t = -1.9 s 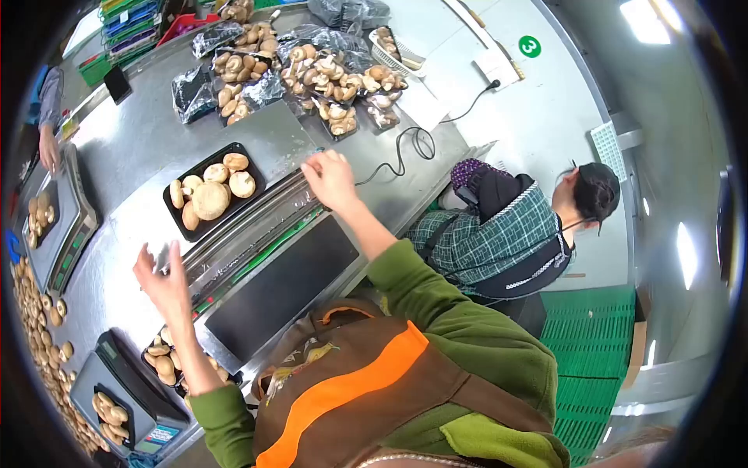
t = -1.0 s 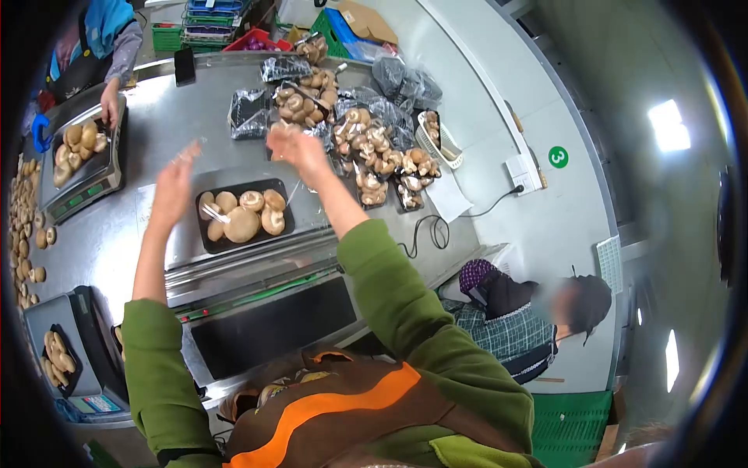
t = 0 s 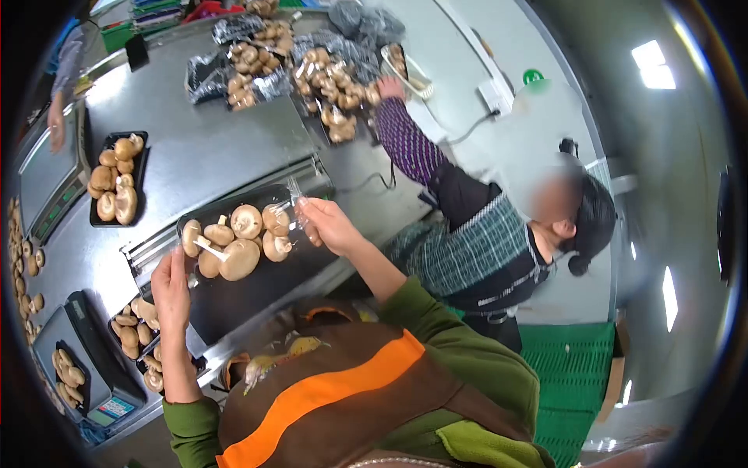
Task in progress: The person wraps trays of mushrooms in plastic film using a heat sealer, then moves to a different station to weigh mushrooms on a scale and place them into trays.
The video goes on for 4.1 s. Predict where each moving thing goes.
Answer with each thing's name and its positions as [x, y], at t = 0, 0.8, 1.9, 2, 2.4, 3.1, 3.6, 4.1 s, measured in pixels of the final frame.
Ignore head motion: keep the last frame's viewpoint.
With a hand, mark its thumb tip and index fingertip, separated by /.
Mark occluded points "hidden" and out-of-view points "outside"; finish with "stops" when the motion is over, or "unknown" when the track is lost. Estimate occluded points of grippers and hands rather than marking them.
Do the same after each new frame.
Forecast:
black tray of mushrooms: [237, 241] [290, 280] [267, 324] [288, 269] [325, 216] [374, 149] stops
black tray of mushrooms: [118, 178] [118, 178] [118, 178] [118, 178] [118, 178] [185, 169] [216, 160] [216, 160]
clear plastic film: [237, 239] [237, 211] [237, 211] [237, 211] [237, 211] [237, 211] [234, 216] [239, 224]
left hand: [176, 247]/[189, 258] [246, 254]/[238, 263] [295, 293]/[313, 300] [296, 287]/[314, 292] [204, 254]/[194, 232] [196, 191]/[156, 145] [154, 236]/[148, 254] [180, 236]/[181, 257]
right hand: [305, 196]/[298, 215] [345, 259]/[344, 269] [342, 307]/[332, 288] [348, 258]/[340, 257] [294, 162]/[281, 163] [172, 147]/[181, 131] [303, 176]/[312, 181] [295, 171]/[306, 183]

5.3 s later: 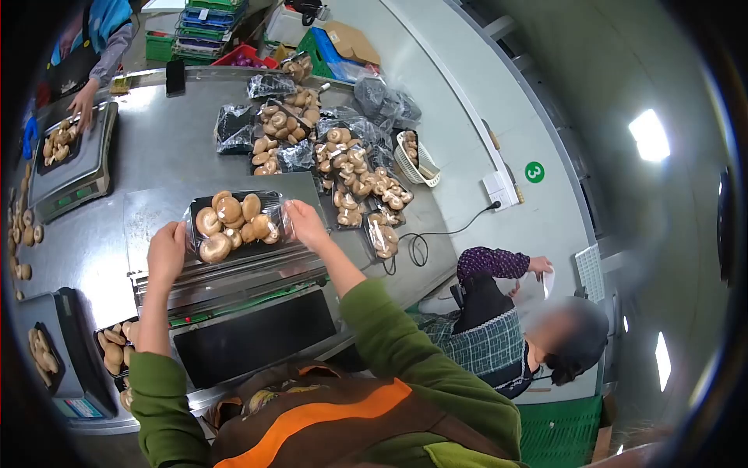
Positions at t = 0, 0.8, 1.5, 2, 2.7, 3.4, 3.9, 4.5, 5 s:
black tray of mushrooms: [237, 223] [276, 346] [307, 427] [281, 382] [410, 240] stops
black tray of mushrooms: [61, 143] [61, 143] [61, 143] [61, 143] [61, 143] [236, 225] stops
clear plastic film: [237, 221] [278, 347] [240, 282] [240, 282] [240, 282] [240, 282] [240, 284] [240, 197] [234, 230]
left hand: [186, 223]/[185, 241] [221, 336]/[213, 351] [301, 419]/[308, 402] [292, 394]/[296, 386] [167, 274]/[116, 249] [230, 264]/[220, 196] [191, 290]/[174, 299] [143, 173]/[174, 166] [201, 205]/[202, 204]
right hand: [286, 203]/[281, 217] [339, 336]/[339, 345] [300, 419]/[278, 418] [349, 401]/[344, 375] [203, 183]/[208, 173] [237, 215]/[257, 196] [292, 267]/[302, 264] [344, 151]/[324, 148] [263, 180]/[265, 194]

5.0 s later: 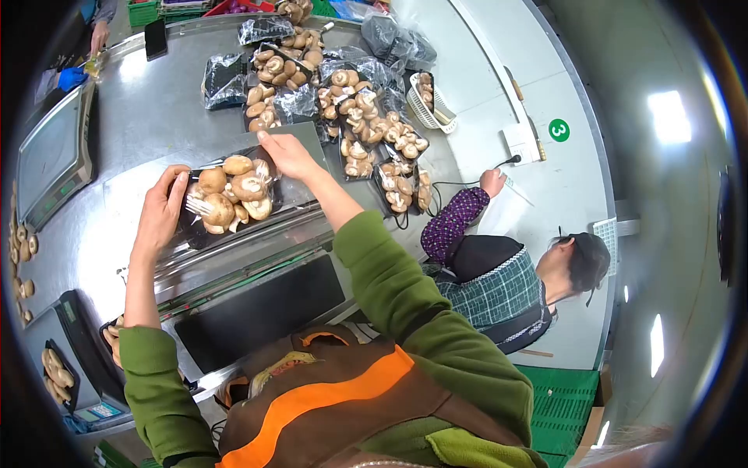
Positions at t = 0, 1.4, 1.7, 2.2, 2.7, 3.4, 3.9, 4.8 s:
black tray of mushrooms: [230, 195] [286, 307] [295, 331] [297, 392] [374, 200] [341, 94] stops
black tray of mushrooms: [113, 339] [113, 339] [113, 339] [113, 339] [113, 339] [128, 335] [96, 346] [218, 198]
clear plastic film: [230, 193] [240, 236] [240, 236] [240, 236] [240, 236] [240, 236] [240, 236] [243, 248]
left hand: [185, 176]/[188, 173] [252, 296]/[246, 301] [267, 306]/[273, 311] [333, 407]/[332, 405] [301, 353]/[307, 346] [103, 348]/[104, 346] [66, 353]/[58, 348] [160, 275]/[151, 286]
right hand: [258, 135]/[262, 150] [344, 299]/[338, 300] [362, 351]/[356, 351] [399, 370]/[386, 353] [423, 250]/[409, 243] [127, 326]/[138, 300] [123, 342]/[120, 314] [307, 225]/[319, 221]

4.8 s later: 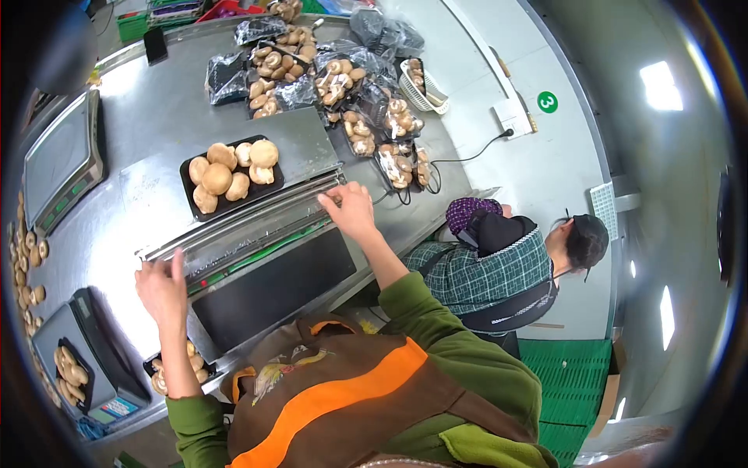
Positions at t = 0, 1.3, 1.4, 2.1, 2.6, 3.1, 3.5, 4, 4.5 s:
black tray of mushrooms: [233, 174] [230, 178] [230, 176] [264, 265] [289, 288] [282, 381] [266, 365] [433, 139] [433, 139]
clear plastic film: [255, 229] [230, 178] [230, 175] [264, 264] [247, 220] stops
left hand: [178, 250]/[169, 264] [175, 163]/[183, 181] [177, 175]/[181, 194] [207, 282]/[213, 297] [252, 280]/[245, 289] [320, 353]/[319, 334] [319, 343]/[329, 344] [254, 333]/[255, 326] [145, 386]/[139, 384]
right hand: [317, 197]/[327, 194] [280, 122]/[276, 146] [285, 133]/[279, 155] [331, 244]/[325, 259] [352, 275]/[347, 285] [334, 373]/[316, 364] [386, 350]/[364, 337] [446, 181]/[417, 173] [210, 387]/[213, 371]

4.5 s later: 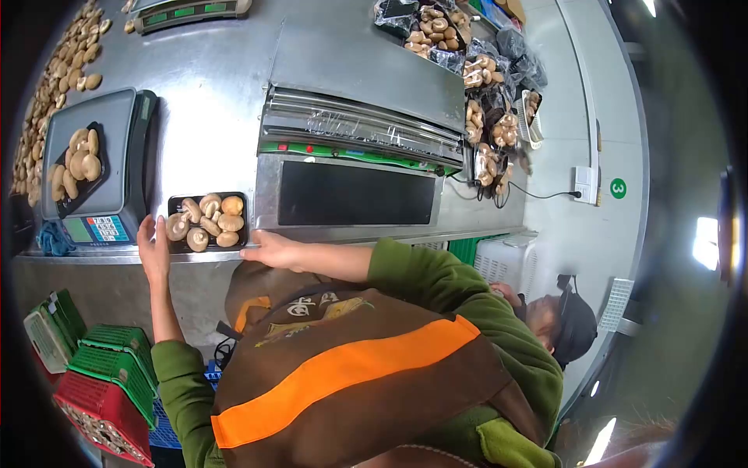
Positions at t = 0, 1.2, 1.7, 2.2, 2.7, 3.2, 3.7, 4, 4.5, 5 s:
black tray of mushrooms: [207, 222] [399, 72] [399, 83] [399, 83] [399, 83] [398, 84] [403, 161] [399, 188] [389, 220] [426, 295]
clear plastic film: [360, 126] [360, 126] [365, 135] [368, 147] [375, 71] [379, 86] [380, 160] [377, 185] [387, 140] [387, 140]
left hand: [158, 219]/[151, 216] [376, 49]/[357, 46] [326, 99]/[308, 100] [341, 97]/[337, 110] [387, 41]/[374, 34] [358, 58]/[350, 74] [346, 120]/[342, 142] [354, 155]/[342, 172] [381, 180]/[372, 180] [466, 287]/[457, 282]
right hand: [241, 252]/[249, 240] [433, 98]/[432, 102] [455, 141]/[457, 145] [457, 136]/[459, 150] [437, 49]/[419, 57] [453, 87]/[435, 91] [460, 170]/[445, 178] [446, 203]/[438, 214] [422, 228]/[413, 230] [414, 272]/[403, 255]

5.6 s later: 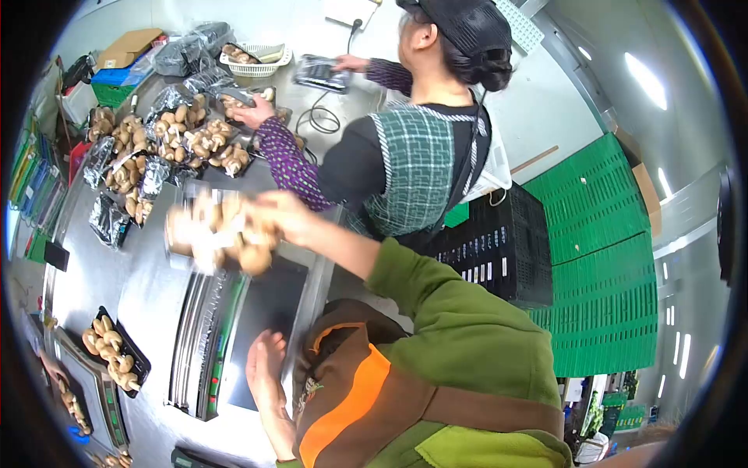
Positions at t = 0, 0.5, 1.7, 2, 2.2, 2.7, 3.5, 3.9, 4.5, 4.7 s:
black tray of mushrooms: [222, 230] [237, 105] stops
black tray of mushrooms: [116, 351] [116, 351] [157, 293] [156, 300] [156, 300] [156, 300] [156, 299] [181, 310] [254, 336] [262, 337]
clear plastic film: [206, 322] [206, 322] [206, 322] [202, 318] [203, 320] [117, 297] [156, 296] [182, 306] [253, 331] [261, 332]
left hand: [260, 345]/[267, 335] [147, 374]/[123, 399] [172, 326]/[117, 307] [174, 390]/[173, 397] [180, 374]/[183, 386] [86, 372]/[85, 351] [133, 340]/[144, 340] [152, 362]/[173, 367] [220, 381]/[218, 378] [226, 381]/[224, 377]
right hand: [251, 207]/[249, 211] [109, 277]/[109, 273] [148, 254]/[140, 251] [211, 237]/[217, 229] [206, 269]/[218, 258] [123, 188]/[116, 203] [150, 244]/[165, 256] [189, 245]/[197, 260] [275, 280]/[278, 290] [284, 281]/[286, 292]

